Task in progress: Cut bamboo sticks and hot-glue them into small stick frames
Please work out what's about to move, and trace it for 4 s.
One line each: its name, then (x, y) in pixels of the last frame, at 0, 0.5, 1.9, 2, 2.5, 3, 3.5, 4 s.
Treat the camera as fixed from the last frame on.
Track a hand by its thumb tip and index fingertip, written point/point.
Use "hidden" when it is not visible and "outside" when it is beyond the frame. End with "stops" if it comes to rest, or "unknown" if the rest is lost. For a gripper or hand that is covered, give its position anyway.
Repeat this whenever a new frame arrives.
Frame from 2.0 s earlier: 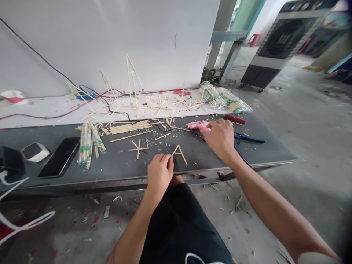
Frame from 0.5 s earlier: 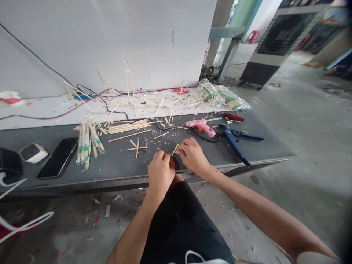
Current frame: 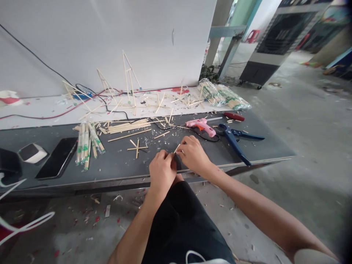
right hand: (180, 150)/(177, 153) (180, 149)/(178, 152) (183, 149)/(180, 153) (184, 149)/(180, 153) (190, 150)/(187, 149) (186, 151)/(182, 151) (186, 150)/(181, 154) (186, 150)/(181, 154)

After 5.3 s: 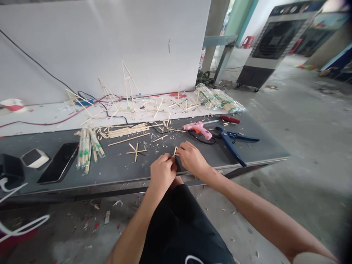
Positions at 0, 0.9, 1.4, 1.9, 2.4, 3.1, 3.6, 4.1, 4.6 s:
pink hot glue gun: (198, 128) (198, 128) (198, 128) (198, 128) (197, 127) (207, 137) (201, 152) stops
left hand: (173, 161)/(175, 162) (172, 161)/(175, 164) (172, 161)/(175, 164) (174, 160)/(175, 157) (173, 162)/(172, 160) (167, 159)/(168, 162) stops
right hand: (181, 153)/(178, 157) (181, 152)/(178, 156) (183, 153)/(178, 157) (191, 151)/(187, 153) (200, 132)/(204, 133) (200, 144)/(199, 139) (202, 159)/(199, 159) stops

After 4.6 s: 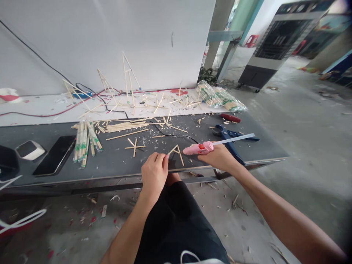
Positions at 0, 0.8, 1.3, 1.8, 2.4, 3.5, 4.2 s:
pink hot glue gun: (200, 148) (199, 133) (200, 124) stops
left hand: (166, 155)/(166, 159) (173, 150)/(172, 153) (167, 157)/(166, 161) (174, 152)/(177, 151) (176, 150)/(178, 154) (170, 160)/(170, 156) (168, 160)/(172, 157)
right hand: (201, 155)/(201, 156) (196, 138)/(204, 144) (198, 124)/(201, 131) (183, 156)/(180, 154) (183, 156)/(179, 157) (183, 157)/(180, 157) (176, 152)/(174, 156)

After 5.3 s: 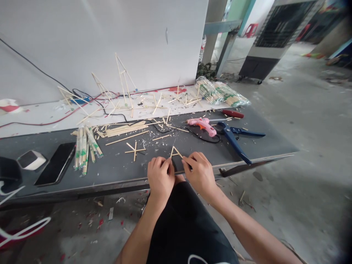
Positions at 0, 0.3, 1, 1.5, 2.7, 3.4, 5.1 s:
A-shaped bamboo stick frame: (175, 154) (175, 154) (173, 152) (173, 152) (178, 152) (169, 157) (166, 168)
left hand: (169, 162)/(173, 160) (169, 162)/(173, 161) (168, 163)/(172, 160) (169, 162)/(171, 161) (173, 166)/(173, 163) (165, 151)/(165, 149) (163, 159)/(163, 161)
right hand: (185, 160)/(182, 162) (185, 160)/(182, 163) (177, 153)/(173, 158) (179, 153)/(176, 158) (193, 156)/(190, 158) (185, 162)/(183, 162) (285, 137)/(271, 148)

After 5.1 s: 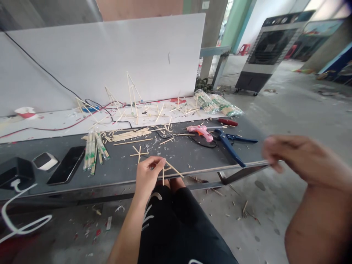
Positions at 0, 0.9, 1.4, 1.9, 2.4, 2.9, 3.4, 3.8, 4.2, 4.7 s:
A-shaped bamboo stick frame: (168, 168) (174, 155) stops
left hand: (165, 159)/(165, 162) (173, 146)/(173, 150) (169, 145)/(171, 145) (173, 162)/(172, 158) (171, 161)/(173, 157) (171, 160)/(174, 158) (173, 156)/(175, 155) (176, 152)/(178, 155) (176, 153)/(179, 155) (172, 155)/(173, 153)
right hand: (265, 140)/(258, 151) (186, 149)/(188, 153) (193, 148)/(191, 150) (184, 156)/(181, 155) (178, 153)/(176, 156) (179, 154)/(176, 158) (184, 155)/(181, 154) (184, 155)/(181, 157) stops

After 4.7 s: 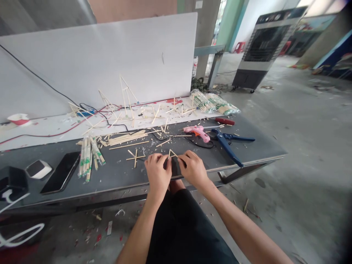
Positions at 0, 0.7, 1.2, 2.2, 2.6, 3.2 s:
blue-handled cutter: (224, 141) (224, 141) (225, 140) (218, 158) (186, 167) (184, 169)
short bamboo stick: (163, 143) (164, 142) (164, 145) (174, 149) (176, 150) (181, 152)
left hand: (169, 158)/(170, 156) (157, 145)/(159, 147) (163, 150)/(166, 149) (166, 155)/(166, 152) (168, 157)/(167, 156) (172, 160)/(174, 159)
right hand: (181, 158)/(177, 159) (222, 146)/(220, 142) (221, 144)/(227, 136) (216, 166)/(215, 163) (186, 181)/(184, 177) (183, 181)/(185, 184)

